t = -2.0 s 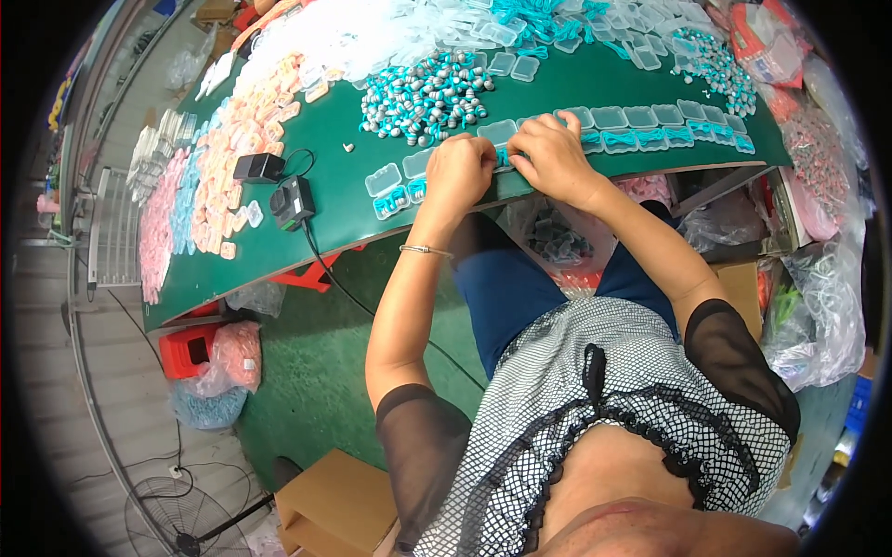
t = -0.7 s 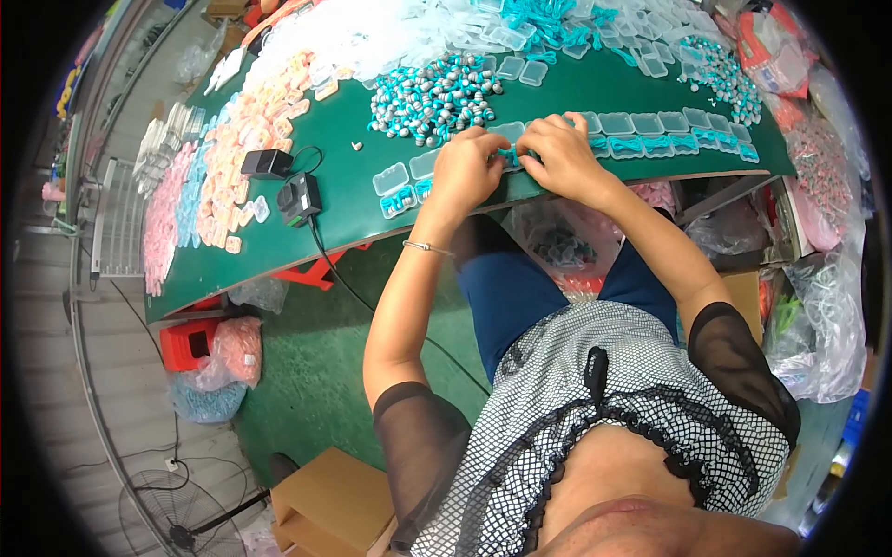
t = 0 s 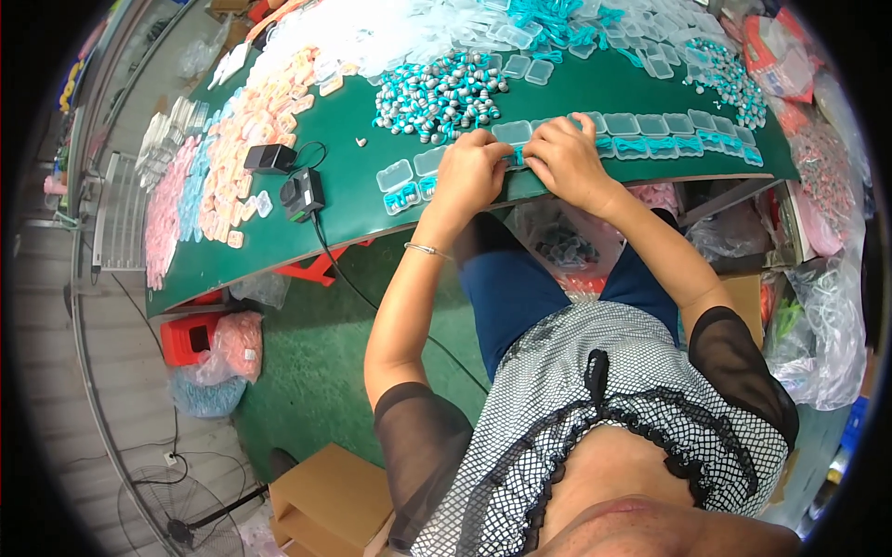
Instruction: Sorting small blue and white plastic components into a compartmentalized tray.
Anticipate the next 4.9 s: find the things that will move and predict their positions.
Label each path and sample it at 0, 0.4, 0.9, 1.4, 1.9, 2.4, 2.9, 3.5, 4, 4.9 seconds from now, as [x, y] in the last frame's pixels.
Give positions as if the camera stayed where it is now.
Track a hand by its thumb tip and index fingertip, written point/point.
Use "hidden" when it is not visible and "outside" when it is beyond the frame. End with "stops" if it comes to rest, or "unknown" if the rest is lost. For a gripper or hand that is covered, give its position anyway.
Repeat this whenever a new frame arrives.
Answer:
left hand: [502, 162]/[508, 149] [489, 153]/[489, 136] [433, 136]/[428, 134] [449, 130]/[448, 127] [473, 147]/[473, 139] [522, 158]/[520, 150] [547, 160]/[545, 153] [539, 157]/[539, 150] [478, 113]/[478, 113] [502, 109]/[510, 103]
right hand: [532, 160]/[530, 157] [534, 157]/[533, 152] [588, 149]/[586, 142] [721, 103]/[717, 97] [700, 91]/[704, 87] [602, 136]/[600, 128] [567, 161]/[569, 154] [573, 158]/[574, 153] [610, 149]/[609, 144] [683, 83]/[683, 79]

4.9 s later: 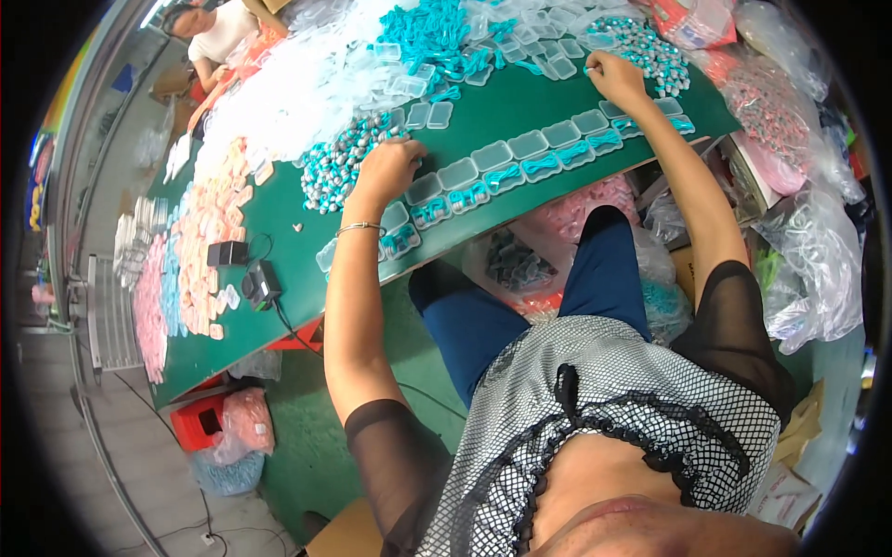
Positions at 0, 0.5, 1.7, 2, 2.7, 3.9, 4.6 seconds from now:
teal and grey earplug: hidden hidden hidden [402, 147] [451, 162] hidden hidden
left hand: [413, 162]/[420, 155] [493, 185]/[492, 177] [398, 164]/[400, 159] [411, 158]/[408, 149] [446, 168]/[449, 152] [528, 176]/[527, 171] [528, 173]/[527, 166]
right hand: [591, 72]/[591, 68] [520, 180]/[519, 174] [548, 160]/[545, 153] [601, 105]/[598, 102] [629, 70]/[625, 64] [558, 169]/[556, 162] [554, 169]/[554, 163]

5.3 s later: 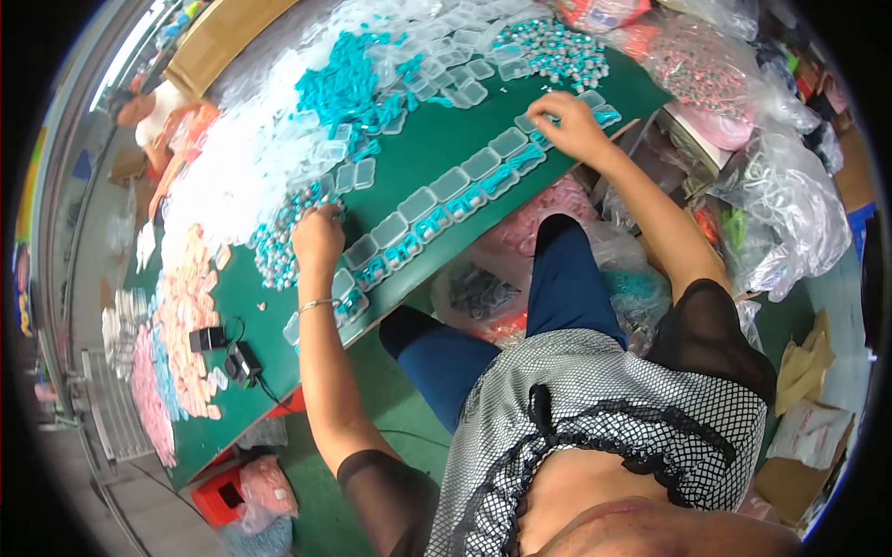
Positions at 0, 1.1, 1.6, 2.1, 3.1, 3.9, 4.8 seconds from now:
left hand: [333, 221]/[335, 216] [485, 185]/[484, 178] [493, 191]/[491, 185] [486, 192]/[484, 185] [335, 243]/[332, 233] [467, 152]/[467, 145] [516, 168]/[517, 166]
right hand: [535, 119]/[532, 114] [519, 174]/[516, 170] [519, 176]/[514, 174] [520, 144]/[517, 141] [547, 70]/[543, 59] [554, 130]/[544, 115] [545, 160]/[541, 155]

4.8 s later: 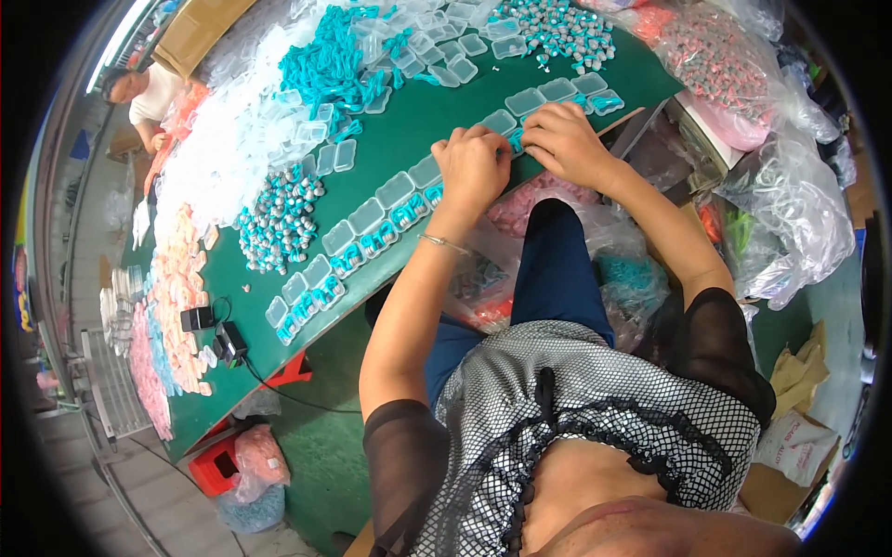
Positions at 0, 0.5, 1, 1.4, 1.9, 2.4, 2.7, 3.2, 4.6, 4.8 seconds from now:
teal and grey earplug: hidden hidden hidden [368, 162] [504, 123] hidden hidden hidden hidden hidden
teal and grey earplug: hidden hidden [536, 61] [545, 93] [556, 112] hidden hidden hidden hidden hidden
left hand: [503, 155]/[504, 153] [446, 169]/[442, 161] [315, 194]/[317, 186] [367, 167]/[364, 163] [502, 127]/[498, 121] [523, 128]/[524, 125] [525, 127]/[523, 126] [528, 126]/[530, 123] [549, 112]/[546, 106] [566, 111]/[567, 106]
right hand: [534, 147]/[530, 142] [548, 57]/[538, 50] [541, 63]/[537, 55] [553, 98]/[548, 86] [563, 112]/[559, 105] [553, 125]/[551, 122] [555, 125]/[552, 120] [542, 45]/[530, 42] [587, 107]/[584, 98] [584, 111]/[584, 105]

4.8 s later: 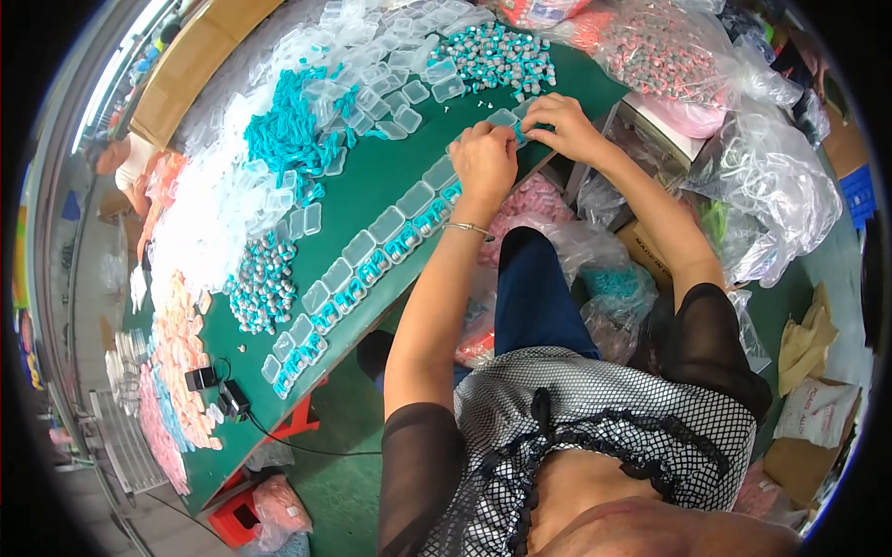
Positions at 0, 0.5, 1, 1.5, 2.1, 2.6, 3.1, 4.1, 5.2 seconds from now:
left hand: [512, 142]/[512, 136] [507, 146]/[505, 143] [503, 148]/[501, 141] [501, 150]/[503, 144] [502, 148]/[503, 146] [504, 149]/[502, 138] [513, 142]/[511, 135] [407, 205]/[401, 194] [295, 244]/[292, 242]
right hand: [531, 137]/[529, 131] [531, 137]/[529, 133] [518, 147]/[520, 136] [519, 150]/[523, 145] [516, 151]/[520, 144] [522, 140]/[523, 134] [529, 129]/[523, 125] [497, 73]/[493, 74] [529, 90]/[513, 79]

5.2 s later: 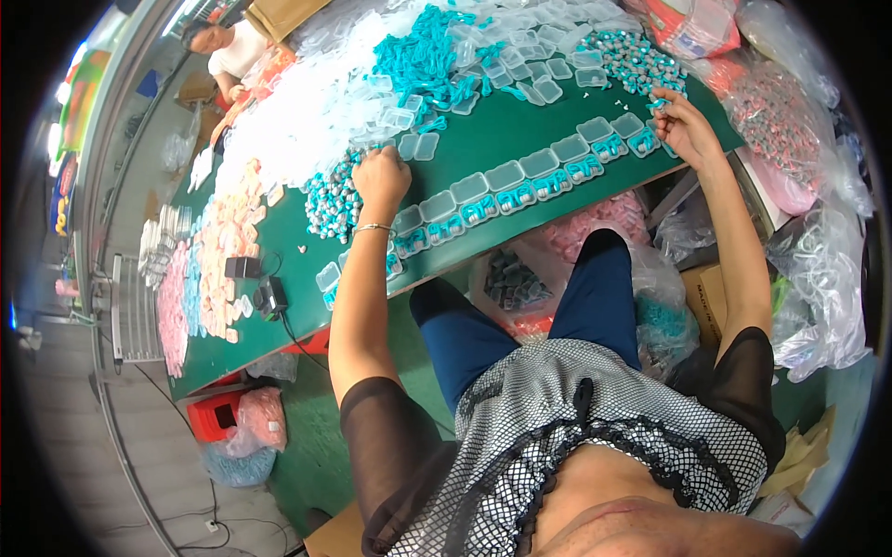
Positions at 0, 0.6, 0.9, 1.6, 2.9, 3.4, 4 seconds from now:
clear hinged plastic case: [637, 135] [637, 135] [637, 135] [637, 135] [660, 138] [662, 147] [667, 150]
teal and grey earplug: [656, 104] [678, 107] [687, 121] [677, 145] hidden hidden hidden
left hand: [396, 164]/[393, 161] [570, 127]/[567, 117] [659, 145]/[657, 138] [668, 149]/[668, 146] [671, 156]/[673, 138] stops
right hand: [665, 107]/[654, 92] [689, 106]/[679, 96] [695, 121]/[687, 110] [686, 148]/[683, 142] [685, 146]/[683, 136] [680, 131]/[677, 123] [683, 159]/[681, 137]

